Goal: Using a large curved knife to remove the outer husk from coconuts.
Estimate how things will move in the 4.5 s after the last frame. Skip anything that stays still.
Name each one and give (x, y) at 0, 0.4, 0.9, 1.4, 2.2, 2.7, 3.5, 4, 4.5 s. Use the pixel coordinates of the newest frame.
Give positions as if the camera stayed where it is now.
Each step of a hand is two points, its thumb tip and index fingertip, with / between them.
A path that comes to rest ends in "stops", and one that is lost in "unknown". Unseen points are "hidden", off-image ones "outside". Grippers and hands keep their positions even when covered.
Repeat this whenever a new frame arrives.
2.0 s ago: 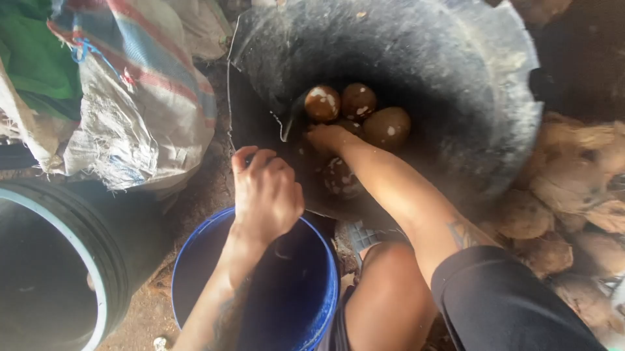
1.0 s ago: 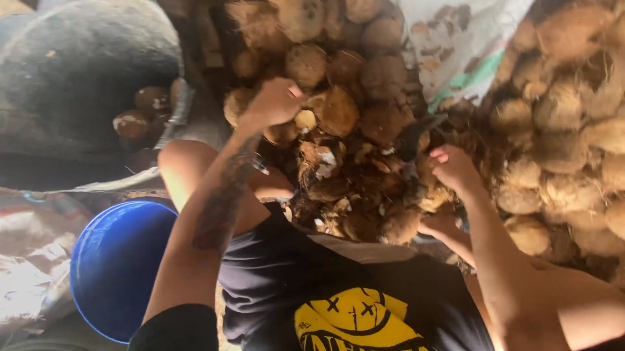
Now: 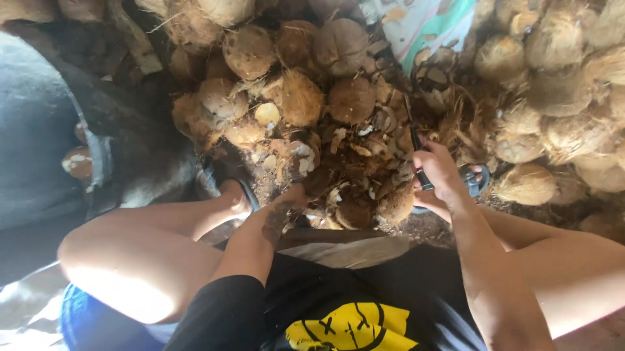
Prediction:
large curved knife: (414, 138) (395, 125) (402, 144) (383, 153) (383, 160) (414, 177) (390, 190) (379, 188) (430, 238)
brown coconut: (320, 187) (337, 179) (342, 191) (313, 161) (308, 176) (300, 151) (292, 139) (284, 138) (285, 152)
left hand: (321, 191)/(305, 201) (332, 192)/(312, 196) (323, 162)/(337, 167) (284, 137)/(311, 129) (291, 149)/(304, 150) (253, 139)/(300, 126) (239, 137)/(286, 115) (244, 126)/(284, 111) (253, 146)/(275, 131)
right hand: (414, 163)/(410, 157) (376, 169)/(387, 157) (378, 190)/(382, 169) (346, 194)/(371, 179) (364, 204)/(362, 206) (363, 207)/(375, 222) (351, 231)/(361, 241) (351, 231)/(362, 239) (359, 282)/(368, 283)

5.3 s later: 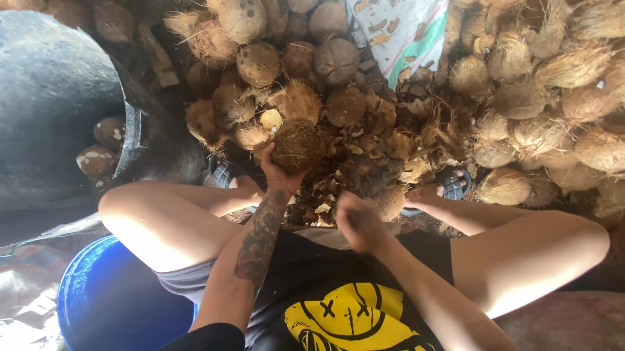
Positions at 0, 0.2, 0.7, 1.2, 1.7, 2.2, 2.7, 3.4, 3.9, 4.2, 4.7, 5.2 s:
large curved knife: (366, 187) (338, 181) (328, 179) (344, 174) (374, 212) (409, 280) (436, 263) (433, 268) (378, 161) (479, 267) (373, 180) (347, 189)
brown coconut: (296, 146) (301, 151) (300, 151) (302, 135) (294, 143) (298, 148) (300, 146) (302, 144) (304, 148) (302, 157) (297, 148) (297, 152)
left hand: (274, 140)/(290, 132) (276, 143)/(291, 136) (280, 146)/(292, 135) (272, 134)/(281, 123) (265, 139)/(281, 131) (267, 144)/(282, 142) (275, 142)/(281, 132) (273, 138)/(288, 132) (258, 131)/(282, 121) (284, 143)/(298, 135) (262, 130)/(290, 124) (265, 137)/(294, 134)
right hand: (337, 210)/(340, 221) (335, 230)/(339, 234) (332, 223)/(339, 227) (326, 229)/(331, 226) (340, 229)/(344, 233) (321, 205)/(322, 203) (353, 248)/(364, 251) (349, 236)/(379, 232) (356, 213)/(355, 219) (373, 243)/(384, 251) (360, 229)/(358, 227) (344, 220)/(342, 222)

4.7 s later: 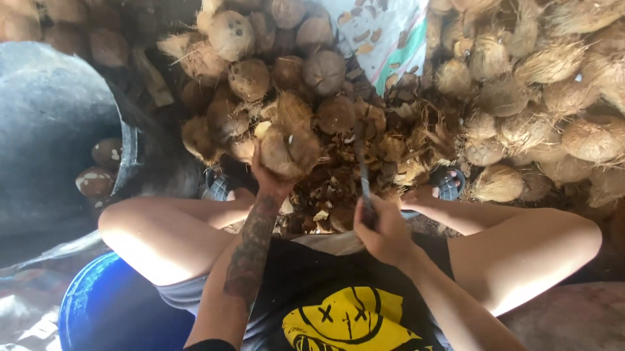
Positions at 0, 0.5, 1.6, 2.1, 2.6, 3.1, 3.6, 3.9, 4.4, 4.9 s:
large curved knife: (364, 177) (342, 188) (441, 271) (360, 179) (360, 173) (359, 180) (469, 256) (341, 176) (351, 181) (378, 208)
left hand: (255, 135)/(282, 128) (259, 142)/(287, 138) (270, 128)/(293, 135) (270, 130)/(296, 127) (266, 127)/(294, 132) (279, 121)/(301, 136) (276, 133)/(294, 133) (274, 133)/(296, 130) (263, 132)/(288, 129) (280, 137)/(292, 140)
right hand: (355, 226)/(353, 224) (341, 219)/(338, 221) (349, 242)/(355, 228) (345, 245)/(350, 235) (368, 217)/(368, 217) (364, 210)/(359, 211) (359, 222)/(359, 217) (338, 234)/(343, 238) (352, 223)/(352, 230) (354, 219)/(356, 218)

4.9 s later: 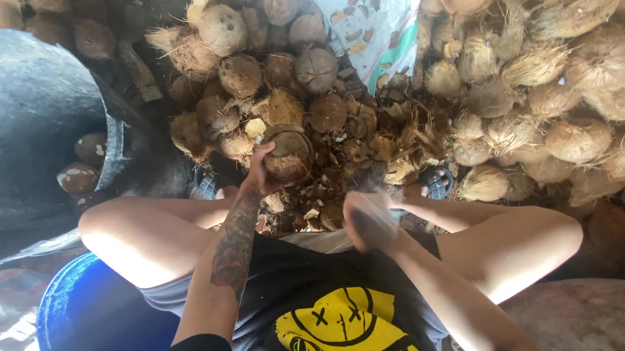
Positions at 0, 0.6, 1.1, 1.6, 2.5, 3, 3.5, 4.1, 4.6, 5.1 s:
large curved knife: (371, 210) (325, 180) (327, 183) (336, 188) (453, 272) (355, 181) (345, 170) (341, 176) (329, 183) (380, 215)
left hand: (273, 139)/(285, 142) (283, 138)/(293, 151) (279, 150)/(287, 145) (298, 150)/(300, 130) (256, 137)/(277, 131) (261, 131)/(290, 132) (258, 136)/(290, 135) (255, 140)/(285, 134) (266, 134)/(292, 136) (269, 136)/(292, 138)
right hand: (347, 221)/(349, 220) (350, 213)/(349, 220) (348, 220)/(356, 209) (346, 234)/(347, 239) (367, 259)/(375, 250) (343, 219)/(348, 221) (348, 219)/(348, 225) (346, 223)/(345, 224) (337, 223)/(339, 219) (345, 224)/(346, 220)

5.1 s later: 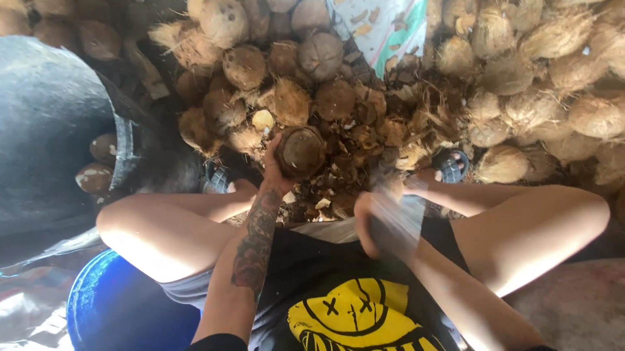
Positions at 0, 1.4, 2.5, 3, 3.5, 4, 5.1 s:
large curved knife: (391, 210) (341, 180) (361, 152) (336, 175) (322, 174) (409, 262) (368, 155)
brown coconut: (300, 152) (306, 162) (304, 140) (308, 150) (307, 135) (303, 147) (305, 145)
left hand: (275, 132)/(300, 132) (295, 136)/(308, 140) (273, 130)/(292, 122) (306, 126)/(284, 130) (291, 124)/(280, 123) (290, 121)/(292, 133) (280, 130)/(303, 125)
right hand: (355, 219)/(355, 215) (357, 220)/(361, 209) (369, 201)/(368, 202) (345, 210)/(348, 213) (318, 214)/(322, 212) (330, 205)/(339, 197) (363, 211)/(361, 213)

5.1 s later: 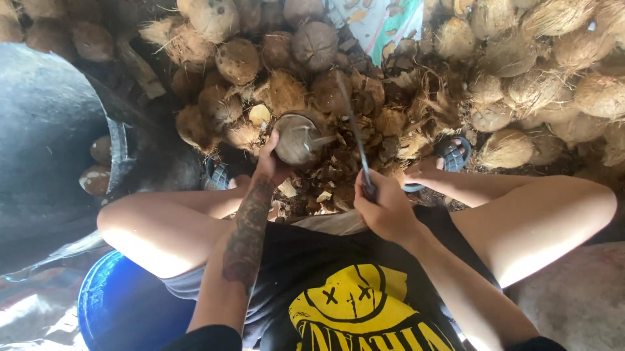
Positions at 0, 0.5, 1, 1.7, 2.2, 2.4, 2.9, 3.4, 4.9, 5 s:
large curved knife: (358, 144) (445, 265) (392, 178) (449, 257) (352, 156) (366, 148) (325, 162) (480, 226) (343, 151) (343, 145)
brown coconut: (297, 138) (297, 145) (300, 133) (294, 132) (292, 126) (286, 128) (285, 134) (291, 135) (308, 147) (310, 147)
left hand: (269, 125)/(294, 118) (282, 129)/(284, 126) (279, 119)/(293, 121) (282, 115)/(270, 132) (267, 126)/(281, 119) (257, 130)/(275, 113) (262, 123)/(268, 120) (276, 115)/(273, 124) (295, 134)/(298, 119) (299, 139)/(302, 125)
right hand: (356, 202)/(354, 204) (360, 213)/(355, 210) (359, 209)/(359, 218) (353, 209)/(356, 205) (335, 197)/(339, 191) (343, 196)/(346, 203) (337, 198)/(338, 204) (362, 216)/(390, 194) (362, 180)/(369, 172) (368, 171)/(376, 160)

